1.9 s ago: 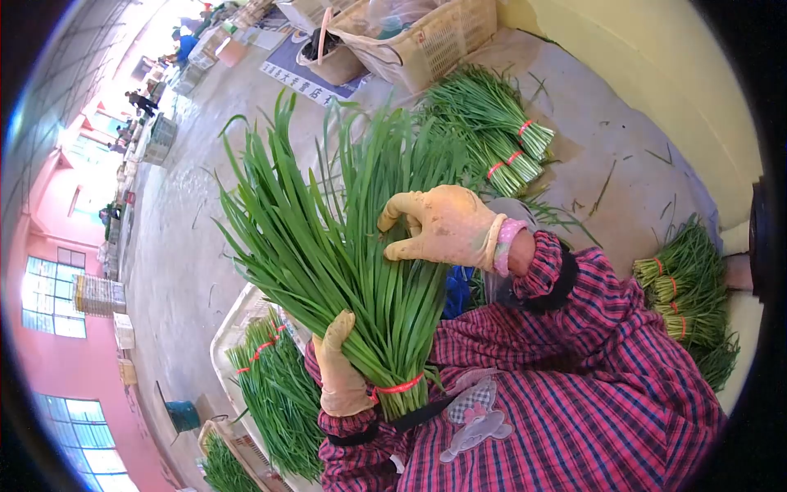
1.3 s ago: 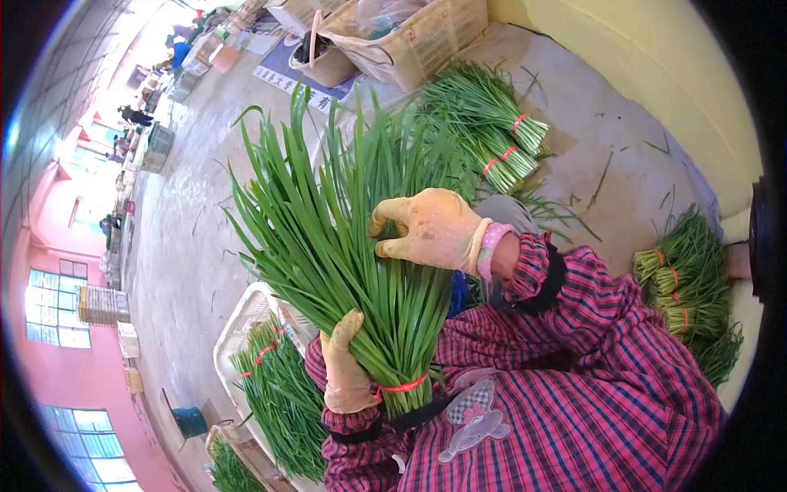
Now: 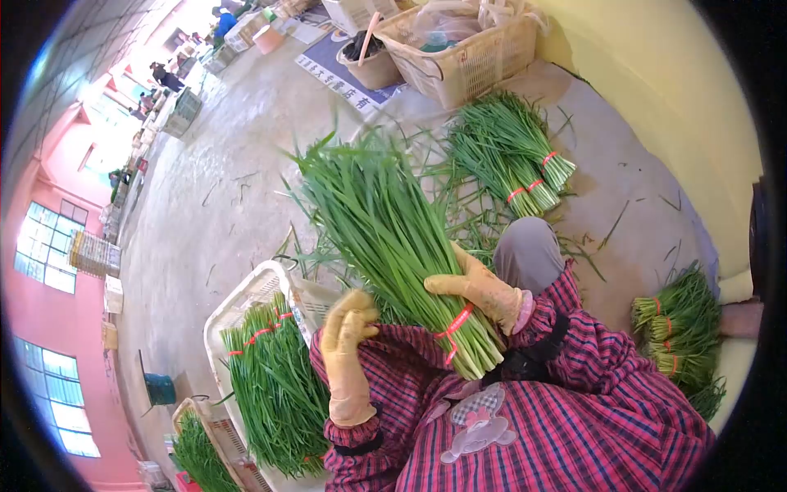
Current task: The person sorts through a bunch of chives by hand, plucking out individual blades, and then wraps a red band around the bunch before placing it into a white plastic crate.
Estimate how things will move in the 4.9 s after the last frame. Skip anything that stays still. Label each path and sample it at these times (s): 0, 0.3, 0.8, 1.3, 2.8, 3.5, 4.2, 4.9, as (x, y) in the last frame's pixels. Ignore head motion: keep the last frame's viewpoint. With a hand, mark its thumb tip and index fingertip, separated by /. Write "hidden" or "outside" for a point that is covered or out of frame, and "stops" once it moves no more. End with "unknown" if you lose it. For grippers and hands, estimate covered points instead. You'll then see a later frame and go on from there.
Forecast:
bunch of chives with red band: (393, 246) (340, 258) (367, 255) (367, 252) (331, 253) (373, 363) stops
left hand: (353, 310)/(345, 289) (356, 291)/(362, 270) (357, 289)/(360, 268) (352, 295)/(360, 275) (294, 292)/(298, 275) (361, 391)/(369, 380) (353, 386)/(358, 375) (344, 387)/(349, 375)
right hand: (426, 286)/(419, 247) (402, 322)/(407, 240) (409, 271)/(410, 242) (455, 194)/(453, 172) (446, 139)/(440, 142) (395, 355)/(389, 346) (382, 361)/(374, 349) (414, 352)/(402, 344)

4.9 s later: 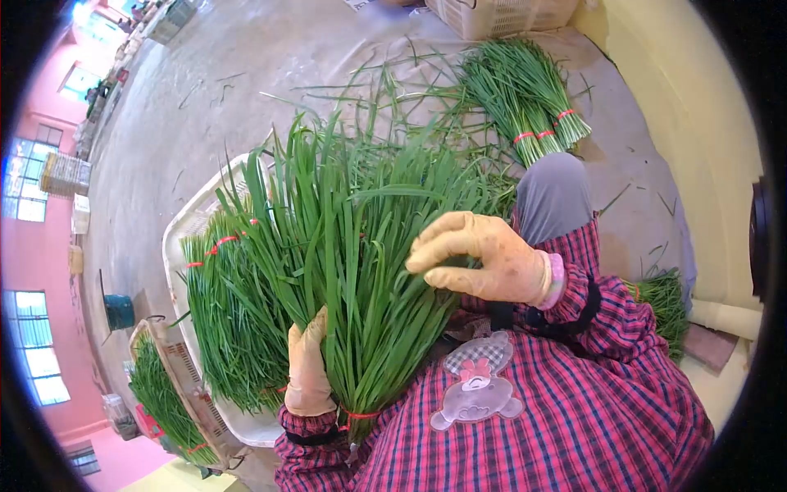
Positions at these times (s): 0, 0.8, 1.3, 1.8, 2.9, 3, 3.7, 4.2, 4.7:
bunch of chives with red band: (363, 289) (354, 289) (324, 270) (397, 163) (410, 120) (418, 129) (420, 133) (449, 133) (423, 125)
left hand: (327, 313)/(333, 296) (327, 327)/(331, 306) (261, 289)/(277, 267) (356, 242)/(363, 215) (406, 178)/(388, 157) (377, 182)/(365, 165) (372, 190)/(348, 161) (393, 229)/(389, 210) (379, 198)/(373, 183)
right hand: (435, 273)/(423, 260) (404, 303)/(379, 275) (428, 327)/(412, 282) (435, 179)/(398, 193) (444, 184)/(439, 148) (459, 170)/(446, 148) (479, 155)/(456, 145) (497, 144)/(471, 135) (499, 155)/(492, 135)

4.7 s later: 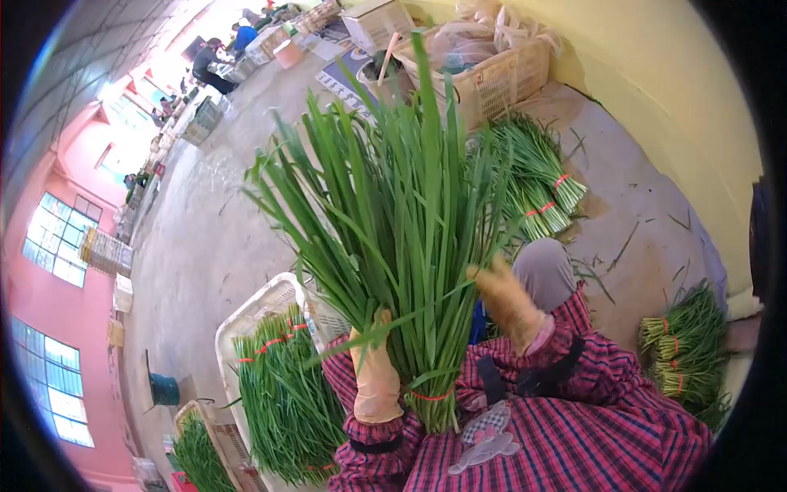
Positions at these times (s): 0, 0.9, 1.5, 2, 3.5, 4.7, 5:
bunch of chives with red band: (406, 258) (409, 266) (415, 263) (415, 262) (365, 265) (420, 255) (421, 287)
left hand: (379, 318)/(377, 305) (401, 312)/(392, 296) (411, 309)/(396, 295) (410, 310)/(392, 293) (366, 300)/(354, 288) (381, 356)/(359, 324) (427, 349)/(415, 319)
right hand: (471, 267)/(470, 246) (403, 195)/(393, 188) (408, 203)/(405, 196) (407, 212)/(405, 211) (409, 286)/(413, 246) (441, 228)/(431, 229) (432, 250)/(416, 261)

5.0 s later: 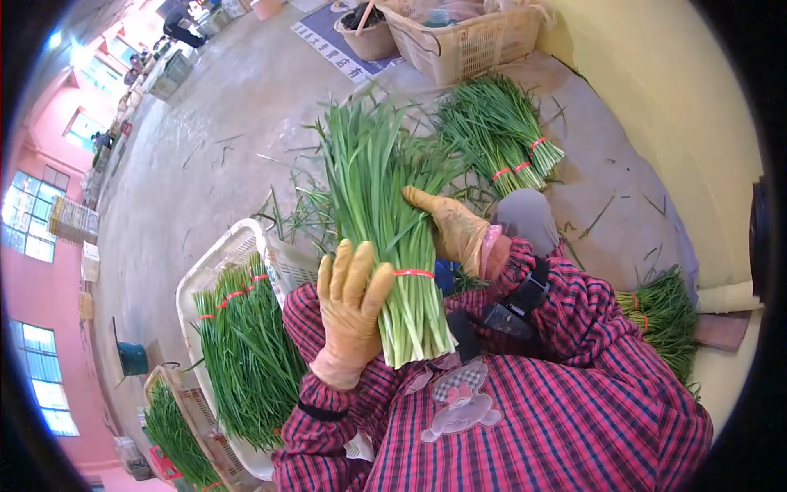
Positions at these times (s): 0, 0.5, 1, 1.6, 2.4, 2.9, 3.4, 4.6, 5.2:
bunch of chives with red band: (391, 228) (350, 245) (333, 228) (358, 249) (342, 244) (341, 246) (309, 260) (271, 377) (265, 376)
left hand: (397, 297)/(385, 259) (329, 224)/(311, 196) (349, 260)/(307, 207) (359, 275)/(353, 240) (362, 241)/(331, 221) (350, 244)/(323, 223) (308, 253)/(283, 234) (309, 424)/(289, 421) (307, 420)/(292, 415)
right hand: (405, 187)/(386, 199) (378, 222)/(372, 151) (314, 208)/(299, 182) (264, 191)/(238, 145) (271, 196)/(275, 183) (294, 242)/(307, 235) (348, 298)/(320, 232) (272, 410)/(261, 424) (268, 383)/(264, 385)

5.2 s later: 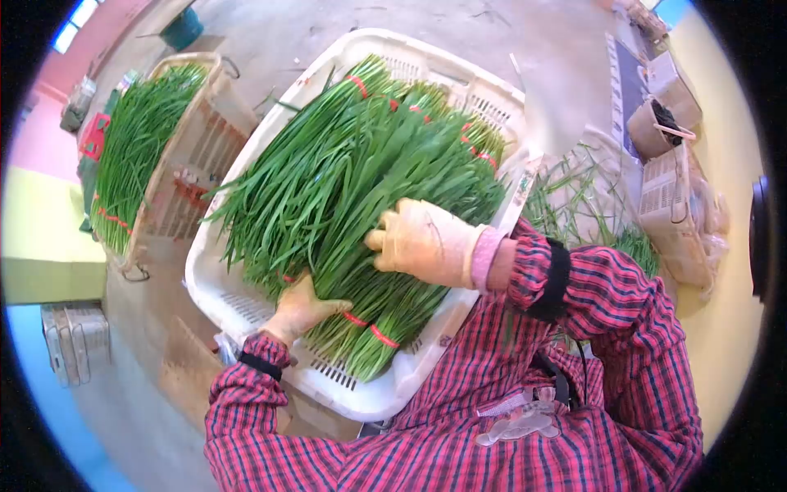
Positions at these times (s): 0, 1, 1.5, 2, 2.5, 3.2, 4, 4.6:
bunch of chives with red band: (375, 228) (413, 204) hidden hidden hidden hidden hidden hidden
bunch of chives with red band: (627, 246) (627, 246) (627, 246) (623, 279) (633, 271) (681, 292) (659, 304) (659, 305)
left hand: (346, 307)/(318, 273) (378, 282)/(353, 233) (439, 217)/(426, 179) unknown
right hand: (404, 257)/(392, 252) (389, 248)/(365, 217) (580, 242)/(587, 234) (594, 304)/(609, 314) (612, 286)/(602, 289) (642, 362)/(625, 325) (647, 335)/(644, 314) (649, 326)/(644, 310)

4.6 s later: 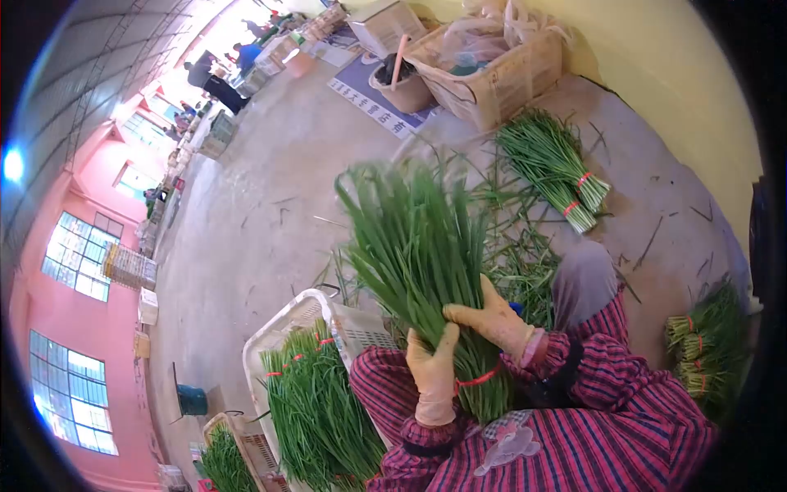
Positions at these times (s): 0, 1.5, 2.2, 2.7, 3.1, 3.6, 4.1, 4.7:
bunch of chives with red band: (437, 283) (447, 279) (450, 274) (454, 279) (448, 288) (449, 285) (431, 277) (416, 338)
left hand: (446, 326)/(427, 311) (435, 315)/(428, 304) (439, 320)/(433, 305) (436, 311)/(433, 299) (436, 313)/(434, 301) (440, 312)/(437, 299) (412, 313)/(409, 296) (392, 365)/(392, 350)
right hand: (452, 306)/(461, 280) (473, 275)/(467, 267) (480, 268)/(475, 256) (483, 259)/(475, 257) (480, 273)/(483, 238) (479, 240)/(477, 239) (501, 234)/(488, 214) (452, 379)/(443, 361)

